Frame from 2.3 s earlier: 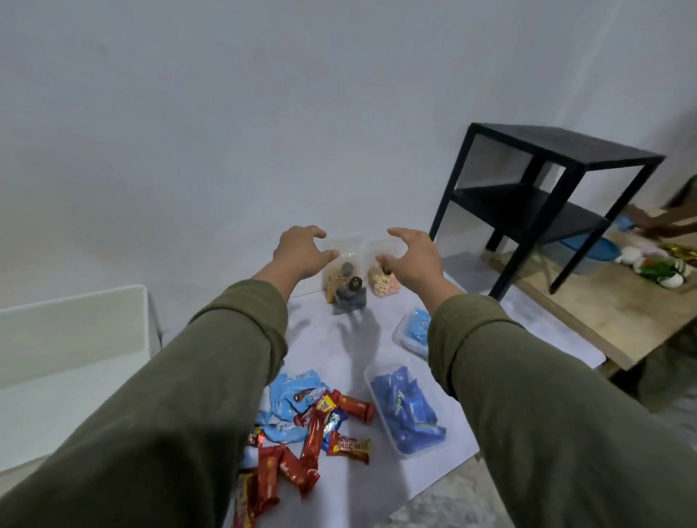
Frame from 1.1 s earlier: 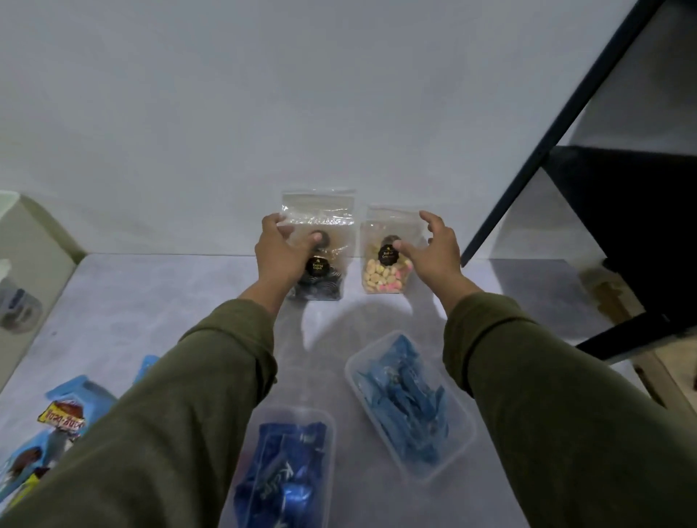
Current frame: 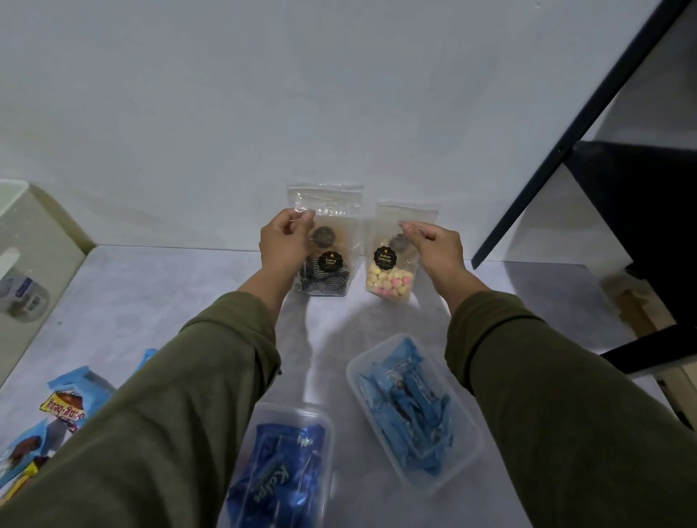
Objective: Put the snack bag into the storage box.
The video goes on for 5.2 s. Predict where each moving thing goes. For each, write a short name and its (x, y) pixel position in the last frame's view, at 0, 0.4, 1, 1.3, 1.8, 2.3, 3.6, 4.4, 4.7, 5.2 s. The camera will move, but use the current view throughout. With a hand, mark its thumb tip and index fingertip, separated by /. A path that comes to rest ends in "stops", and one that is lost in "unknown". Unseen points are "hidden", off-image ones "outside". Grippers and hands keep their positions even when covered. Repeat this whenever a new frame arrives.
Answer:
clear bag of dark snacks: (326, 268) (295, 238) outside outside outside outside outside stops
clear bag of pink and yellow snacks: (392, 269) (386, 246) (40, 221) outside outside outside (14, 249) stops
left hand: (310, 212)/(313, 219) (275, 177)/(284, 175) outside outside outside outside outside outside (56, 149)/(62, 126) (259, 204)/(261, 188)
right hand: (402, 227)/(401, 225) (387, 191)/(378, 188) outside outside outside outside outside outside (163, 163)/(186, 148) (361, 218)/(375, 206)

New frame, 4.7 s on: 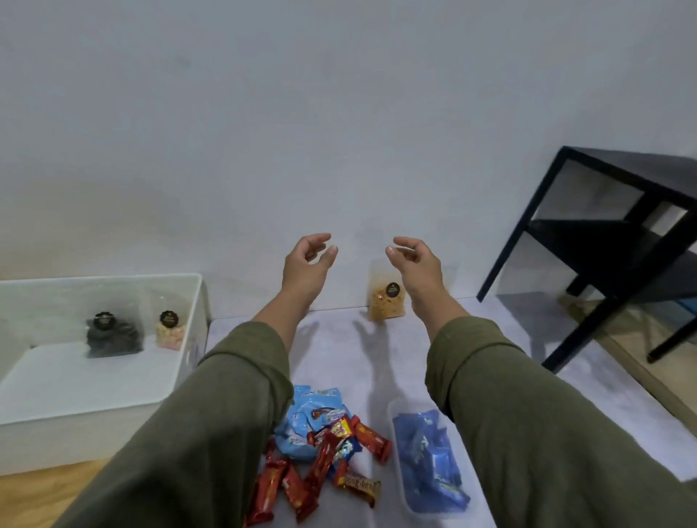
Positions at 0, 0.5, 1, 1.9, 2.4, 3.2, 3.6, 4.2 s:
clear bag of orange snacks: (387, 296) (387, 296) (387, 296) (408, 286) (370, 266) (119, 274) (53, 300) (82, 345)
clear bag of yellow snacks: (432, 296) (432, 296) (432, 296) (436, 293) (417, 272) (214, 266) (146, 294) (155, 337)
left hand: (334, 246)/(331, 236) (391, 267)/(385, 259) (393, 283)/(374, 277) (390, 268)/(391, 272) (346, 237)/(353, 237) (76, 225)/(85, 224) (19, 255)/(22, 257) (54, 310)/(57, 313)
right hand: (388, 248)/(392, 241) (448, 268)/(450, 262) (451, 274)/(456, 266) (448, 269)/(448, 270) (430, 238)/(430, 239) (212, 218)/(211, 221) (137, 249)/(132, 252) (146, 300)/(139, 306)

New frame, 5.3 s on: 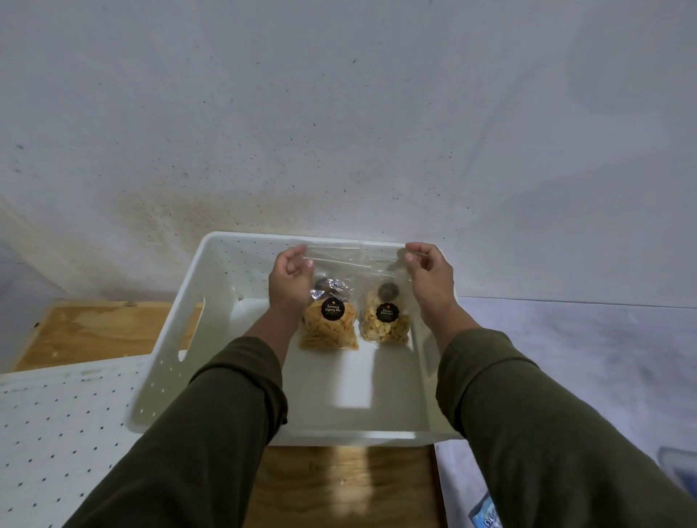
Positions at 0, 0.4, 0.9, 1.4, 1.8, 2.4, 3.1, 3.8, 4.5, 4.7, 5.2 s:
clear tub of dark blue packets: (691, 515) (691, 515) (691, 515) (691, 515) (691, 515) (691, 515) (691, 515) (691, 515) (691, 515) (691, 515) outside
left hand: (309, 263)/(305, 249) (335, 219)/(329, 201) (604, 283)/(575, 241) outside outside outside outside outside outside outside outside
right hand: (408, 256)/(406, 247) (454, 232)/(456, 214) outside outside outside outside outside outside outside outside outside

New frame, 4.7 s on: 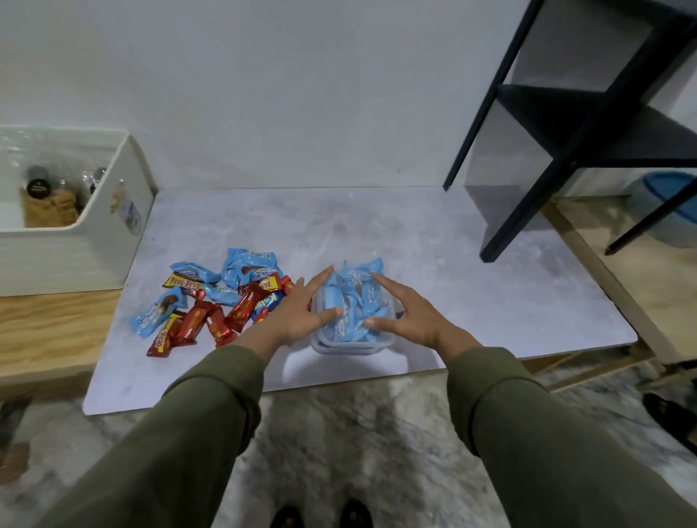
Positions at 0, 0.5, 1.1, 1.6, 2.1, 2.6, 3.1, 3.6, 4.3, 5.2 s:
clear tub of light blue packets: (354, 302) (352, 299) (251, 191) outside outside outside outside outside outside outside
clear tub of dark blue packets: (352, 346) (351, 344) (267, 249) outside outside outside (11, 252) (14, 261) (6, 254) outside
left hand: (350, 307)/(335, 262) (348, 315)/(340, 271) (242, 208)/(223, 152) outside outside outside outside outside outside (24, 154)/(10, 96)
right hand: (361, 320)/(371, 274) (358, 325)/(362, 275) (256, 223)/(261, 154) outside outside outside outside outside outside (38, 145)/(71, 84)

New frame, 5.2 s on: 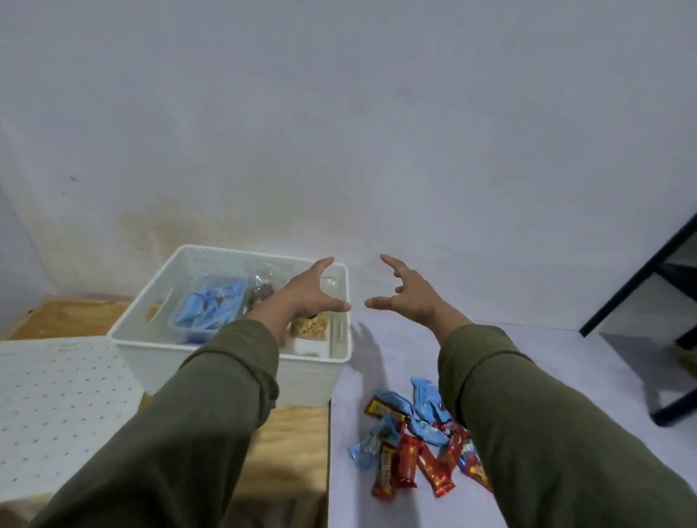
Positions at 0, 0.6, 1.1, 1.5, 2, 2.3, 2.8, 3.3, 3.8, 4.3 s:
handful of red and blue candy bars: (392, 449) (392, 449) (392, 449) (392, 449) (405, 427) (405, 427) (404, 405) (410, 344) (285, 302) (258, 340)
handful of red and yellow candy bars: (463, 452) (463, 452) (463, 452) (463, 452) (444, 424) (446, 424) (450, 412) (448, 361) (337, 319) (303, 336)
left hand: (351, 305)/(331, 256) (431, 455)/(405, 362) (440, 518)/(416, 432) (439, 493)/(412, 408) (433, 468)/(421, 391) (435, 447)/(416, 404) (421, 415)/(409, 396) (425, 358)/(411, 339) (295, 312)/(283, 300) (264, 331)/(267, 312)
right hand: (365, 301)/(382, 254) (457, 450)/(468, 381) (486, 524)/(501, 440) (471, 501)/(480, 422) (448, 467)/(435, 401) (437, 445)/(430, 417) (444, 421)/(447, 409) (446, 370)/(448, 352) (322, 330)/(329, 304) (279, 349)/(292, 314)

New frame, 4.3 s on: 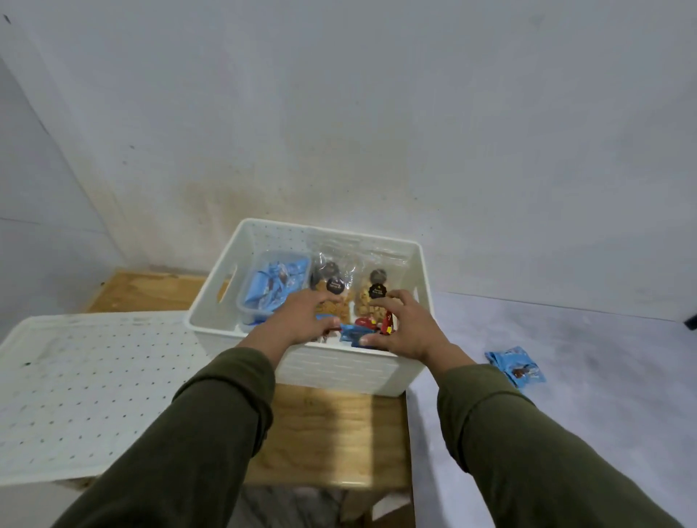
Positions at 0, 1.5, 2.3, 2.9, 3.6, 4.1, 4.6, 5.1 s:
handful of red candy bars with a blue one: (466, 419) (466, 419) (454, 399) (430, 381) (437, 366) (380, 291) (321, 297) hidden
handful of light blue candy packets: (515, 367) (515, 367) (520, 372) (499, 367) (523, 369) (496, 304) (377, 306) (374, 334)
left hand: (341, 319)/(341, 298) outside/(535, 448) (532, 426)/(496, 368) (504, 394)/(475, 365) (513, 386)/(491, 364) (449, 317)/(433, 287) (344, 310)/(333, 291) (360, 334)/(353, 283)
right hand: (359, 341)/(369, 300) (618, 499)/(604, 418) (540, 421)/(524, 355) (510, 394)/(483, 359) (523, 378)/(521, 367) (493, 316)/(494, 304) (366, 314)/(377, 300) (374, 318)/(375, 288)

